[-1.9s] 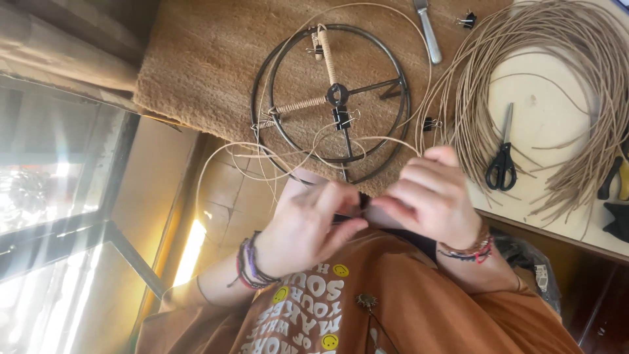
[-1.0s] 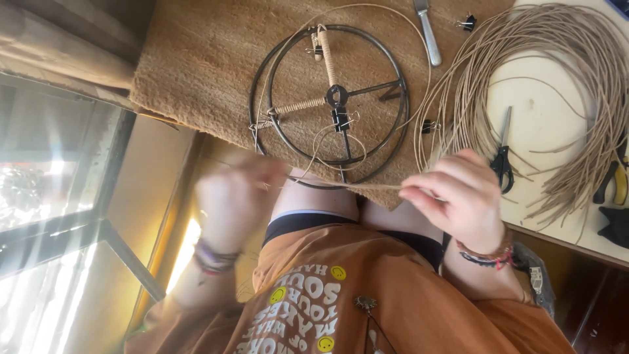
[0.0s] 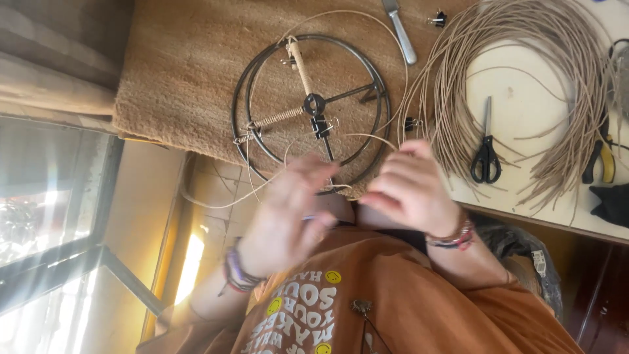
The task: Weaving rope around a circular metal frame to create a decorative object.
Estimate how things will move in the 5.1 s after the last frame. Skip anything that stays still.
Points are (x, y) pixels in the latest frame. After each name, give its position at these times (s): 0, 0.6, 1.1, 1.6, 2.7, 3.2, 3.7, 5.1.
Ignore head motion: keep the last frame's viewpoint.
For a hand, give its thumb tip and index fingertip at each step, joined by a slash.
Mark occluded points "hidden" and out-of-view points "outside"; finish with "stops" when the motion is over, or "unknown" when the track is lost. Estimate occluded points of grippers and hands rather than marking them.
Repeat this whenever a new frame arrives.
single tan rope strand: (344, 187) (351, 193) (349, 192) (344, 188) (337, 191) (348, 199) (333, 187) (311, 136)
black binder clip: (319, 127) (319, 127) (319, 127) (319, 127) (319, 127) (319, 127) (319, 127) (422, 95)
left hand: (338, 213)/(339, 165) (360, 230)/(361, 178) (344, 255)/(351, 183) (307, 199)/(312, 190) (312, 179)/(306, 182) (359, 215)/(357, 198) (275, 181)/(274, 186) (299, 137)/(305, 138)
right hand: (360, 197)/(373, 195) (341, 204)/(367, 203) (340, 193)/(361, 200) (366, 190)/(381, 188) (360, 194)/(378, 192) (355, 201)/(365, 199) (376, 184)/(373, 180) (418, 104)/(437, 96)

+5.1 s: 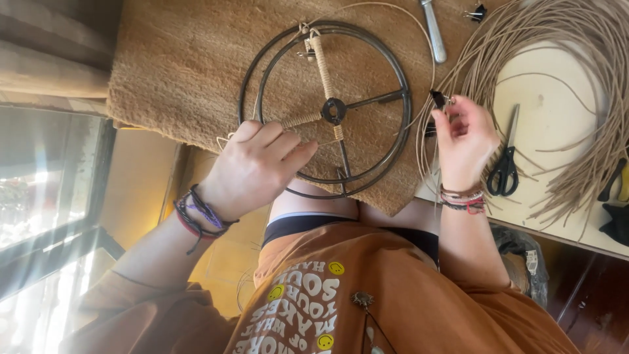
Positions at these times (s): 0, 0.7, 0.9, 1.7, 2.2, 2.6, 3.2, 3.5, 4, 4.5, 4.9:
circular black metal frame: (333, 110) (328, 110) (327, 110) (329, 104) (328, 107) (325, 108) (316, 114) (318, 112) (315, 114) (324, 110) (320, 108)
single tan rope strand: (319, 146) (333, 139) (332, 139) (360, 129) (338, 151) (343, 158) (341, 151) (338, 161) (330, 166) (343, 159) (345, 167)
left hand: (308, 147)/(313, 146) (336, 202)/(324, 135) (335, 203)/(323, 138) (360, 129)/(347, 137) (309, 158)/(316, 164) (301, 152)/(312, 157) (285, 163)/(270, 170) (294, 164)/(287, 159) (280, 174)/(274, 173) (319, 164)/(311, 163) (291, 170)/(316, 157)
right hand: (431, 106)/(452, 98) (342, 142)/(331, 135) (340, 135)/(335, 135) (372, 130)/(366, 127) (380, 128)/(400, 147) (394, 165)/(395, 174) (444, 165)/(438, 149) (392, 154)/(374, 149) (351, 148)/(337, 129) (329, 139)/(324, 144) (405, 132)/(381, 133)

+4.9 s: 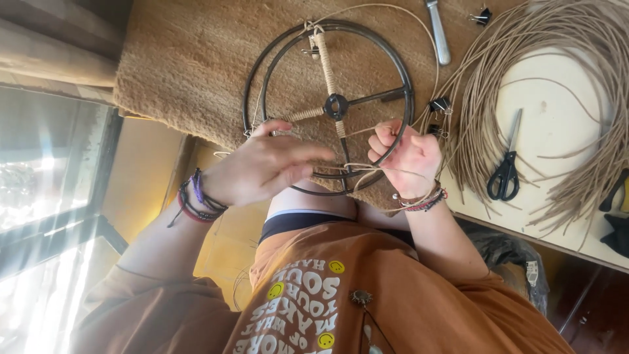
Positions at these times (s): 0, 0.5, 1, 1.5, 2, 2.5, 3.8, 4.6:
single tan rope strand: (356, 166) (357, 168) (349, 140) (344, 144) (346, 148) (358, 144) (340, 161) (353, 168)
left hand: (303, 165)/(328, 155) (345, 145)/(342, 151) (294, 149)/(293, 148) (278, 148)/(283, 152) (279, 150)/(290, 150) (300, 145)/(311, 137) (303, 159)/(297, 172) (329, 177)/(330, 164)
right hand: (417, 135)/(392, 135) (386, 131)/(381, 129) (428, 113)/(378, 123) (339, 154)/(321, 126) (341, 139)/(331, 145) (419, 136)/(401, 129) (399, 164)/(360, 158) (360, 134)/(353, 134)

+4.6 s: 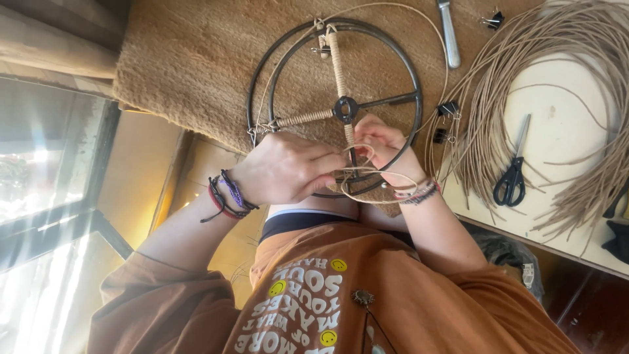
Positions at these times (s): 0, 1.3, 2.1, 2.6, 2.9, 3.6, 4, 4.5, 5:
single tan rope strand: (359, 169) (362, 174) (365, 158) (371, 165) (356, 170) (349, 174) (346, 169) (348, 164) (351, 156)
left hand: (337, 178)/(338, 165) (380, 127)/(380, 124) (381, 123)/(400, 123) (389, 117)/(389, 111) (382, 119)/(383, 113) (325, 174)/(305, 183) (325, 176)/(307, 169) (342, 177)/(311, 168) (325, 190)/(337, 129)
right hand: (365, 135)/(357, 134) (400, 134)/(399, 132) (394, 127)/(369, 120) (401, 133)/(361, 144) (374, 163)/(344, 163) (387, 152)/(368, 146) (405, 168)/(358, 166) (346, 144)/(335, 148) (420, 133)/(378, 136)

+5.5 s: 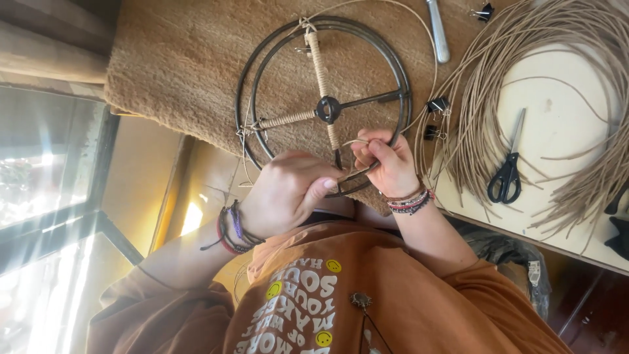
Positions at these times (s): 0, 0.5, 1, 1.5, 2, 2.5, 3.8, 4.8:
single tan rope strand: (351, 162) (352, 160) (355, 162) (357, 164) (346, 162) (331, 165) (354, 164) (347, 163)
left hand: (329, 180)/(342, 177) (346, 170)/(338, 153) (355, 160)/(341, 172) (349, 152)/(330, 168) (333, 164)/(309, 178) (301, 175)/(288, 179) (327, 179)/(335, 164) (342, 159)/(330, 171)
right hand: (375, 144)/(363, 140) (372, 145)/(356, 149) (377, 155)/(366, 162) (381, 165)/(369, 152) (352, 148)/(336, 136) (369, 161)/(358, 164) (380, 136)/(376, 149) (366, 150)/(352, 133)

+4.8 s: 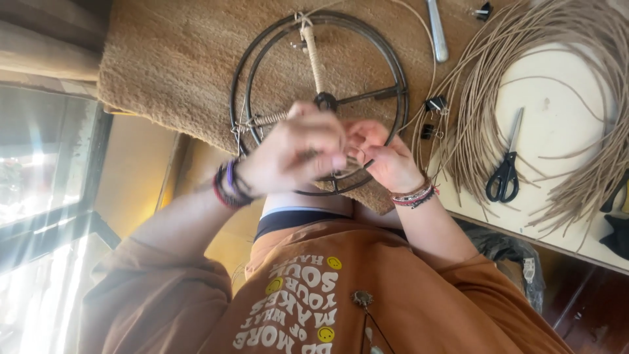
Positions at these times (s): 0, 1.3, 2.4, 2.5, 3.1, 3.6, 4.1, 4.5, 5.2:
black binder clip: (435, 104) (448, 96) (458, 95) (460, 98) (375, 110) (345, 140) (335, 141) stops
left hand: (345, 161)/(332, 172) (329, 185)/(315, 180) (327, 182)/(311, 179) (328, 180)/(311, 177) (323, 176)/(310, 174) (322, 176)/(306, 176) (319, 176)/(306, 177) (321, 177)/(307, 178) (282, 184)/(280, 180)
right hand: (368, 150)/(353, 133) (447, 117)/(451, 97) (460, 95)/(466, 102) (464, 105)/(464, 107) (384, 119)/(377, 118) (358, 138)/(357, 129) (349, 137)/(360, 125) (355, 136)/(353, 125) (382, 172)/(376, 167)

